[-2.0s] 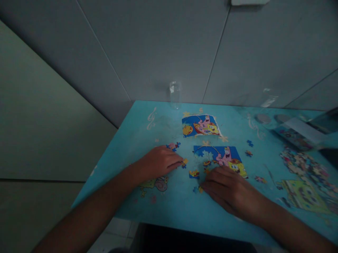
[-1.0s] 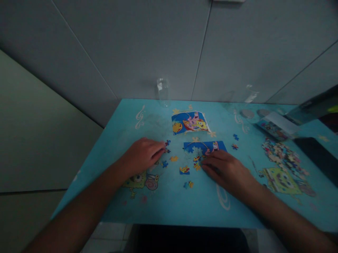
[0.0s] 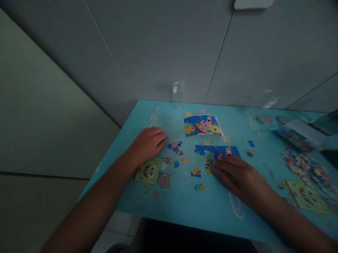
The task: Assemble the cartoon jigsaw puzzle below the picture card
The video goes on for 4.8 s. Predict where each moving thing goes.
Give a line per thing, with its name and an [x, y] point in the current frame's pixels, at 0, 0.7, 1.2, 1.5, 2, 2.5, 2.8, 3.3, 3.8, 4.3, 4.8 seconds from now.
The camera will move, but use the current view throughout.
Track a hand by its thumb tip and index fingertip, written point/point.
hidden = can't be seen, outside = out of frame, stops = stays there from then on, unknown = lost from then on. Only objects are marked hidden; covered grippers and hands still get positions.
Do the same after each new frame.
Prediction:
left hand: [167, 141]/[166, 140] [176, 154]/[181, 153] [178, 156]/[180, 155] [178, 155]/[180, 153] [189, 174]/[195, 173] [188, 179]/[193, 179] stops
right hand: [218, 173]/[212, 170] [218, 174]/[211, 172] [216, 176]/[210, 174] [216, 174]/[210, 172] [233, 157]/[229, 155] [223, 167]/[216, 164] [219, 170]/[212, 165] [214, 173]/[208, 170] stops

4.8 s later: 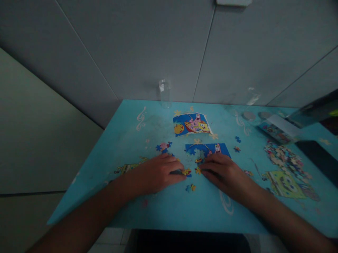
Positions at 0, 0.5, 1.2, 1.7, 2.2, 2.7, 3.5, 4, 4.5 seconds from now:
yellow puzzle piece: [198, 170] [198, 171] [196, 180] [195, 184] [196, 195] [200, 197] [200, 191] [198, 195] [198, 195]
left hand: [179, 181]/[184, 178] [180, 181]/[185, 179] [168, 161]/[177, 160] [162, 159]/[173, 158] [160, 153]/[170, 151] [146, 136]/[152, 132] [165, 154]/[169, 149] [166, 150]/[168, 148] [190, 186]/[194, 181]
right hand: [205, 171]/[198, 170] [205, 172]/[198, 170] [201, 178]/[199, 180] [202, 184]/[201, 185] [208, 202]/[202, 203] [211, 200]/[205, 202] [209, 192]/[205, 195] [203, 189]/[203, 192] [197, 179]/[192, 176]

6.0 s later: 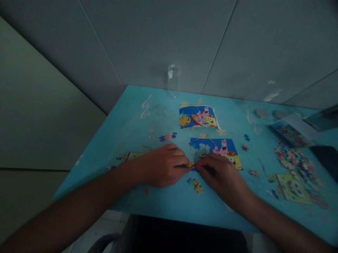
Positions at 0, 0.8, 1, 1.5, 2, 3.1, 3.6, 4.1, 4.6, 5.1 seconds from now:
blue and yellow puzzle edge section: [192, 167] [193, 167] [193, 167] [193, 167] [196, 168] [200, 167] stops
left hand: [183, 176]/[189, 172] [182, 176]/[190, 172] [182, 176]/[190, 172] [182, 177]/[191, 173] [183, 175]/[192, 173] [188, 175]/[196, 172] [170, 146]/[180, 141] [166, 135]/[171, 129] [177, 141]/[177, 134] [173, 138]/[178, 135]
right hand: [200, 166]/[197, 170] [202, 172]/[198, 170] [201, 171]/[199, 170] [213, 162]/[205, 158] [223, 153]/[217, 151] [209, 173]/[206, 174] [217, 169]/[212, 169] [205, 189]/[202, 191] [202, 192]/[197, 192] [202, 192]/[198, 191]

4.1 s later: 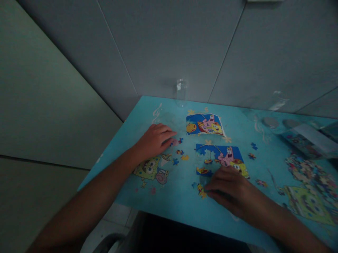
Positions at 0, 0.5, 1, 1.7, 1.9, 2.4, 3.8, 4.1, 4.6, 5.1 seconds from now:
blue and yellow puzzle edge section: [203, 171] [203, 171] [203, 171] [203, 171] [203, 171] [203, 171] [208, 172] stops
blue puzzle piece: [181, 141] [181, 141] [180, 142] [180, 142] [179, 142] [186, 151] hidden hidden hidden hidden
left hand: [174, 140]/[178, 135] [183, 146]/[184, 139] [180, 143]/[184, 140] [180, 144]/[180, 142] [180, 144]/[178, 142] [184, 150]/[188, 149] [204, 176]/[206, 173] [205, 176]/[206, 173] [204, 175]/[205, 173] [203, 174]/[204, 173]
right hand: [209, 193]/[206, 195] [206, 196]/[201, 196] [206, 196]/[202, 195] [207, 198]/[202, 196] [207, 198]/[202, 196] [211, 190]/[204, 188] [224, 172]/[215, 167] [225, 170]/[216, 166] [228, 166]/[219, 163] [226, 168]/[219, 165]

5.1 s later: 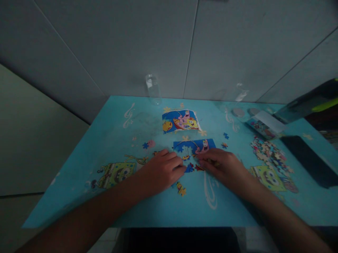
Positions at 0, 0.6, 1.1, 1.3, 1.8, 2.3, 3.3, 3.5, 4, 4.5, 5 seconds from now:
left hand: [182, 172]/[184, 170] [186, 176]/[189, 172] [184, 174]/[188, 171] [184, 174]/[189, 170] [186, 175]/[191, 171] [186, 174]/[191, 171] [169, 150]/[173, 146] [171, 154]/[171, 153] [179, 167]/[178, 162] [179, 172]/[179, 157] [170, 155]/[177, 150]
right hand: [202, 162]/[196, 159] [198, 168]/[192, 165] [195, 171]/[192, 168] [196, 170]/[193, 168] [199, 170]/[195, 165] [196, 171]/[193, 166] [197, 171]/[192, 167] [197, 172]/[192, 168] [197, 171]/[192, 166] [198, 168]/[192, 167] [203, 165]/[196, 164]

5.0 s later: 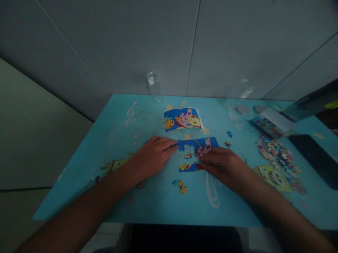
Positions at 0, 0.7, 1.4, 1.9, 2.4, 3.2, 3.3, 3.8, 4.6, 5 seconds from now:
left hand: [172, 154]/[179, 149] [171, 153]/[180, 149] [182, 174]/[177, 167] [182, 173]/[176, 168] [182, 173]/[176, 168] [185, 175]/[184, 167] [186, 175]/[188, 167] [185, 173]/[188, 169] [187, 173]/[188, 168] [191, 172]/[188, 167]
right hand: [205, 164]/[197, 163] [199, 169]/[192, 165] [202, 168]/[198, 167] [201, 170]/[197, 168] stops

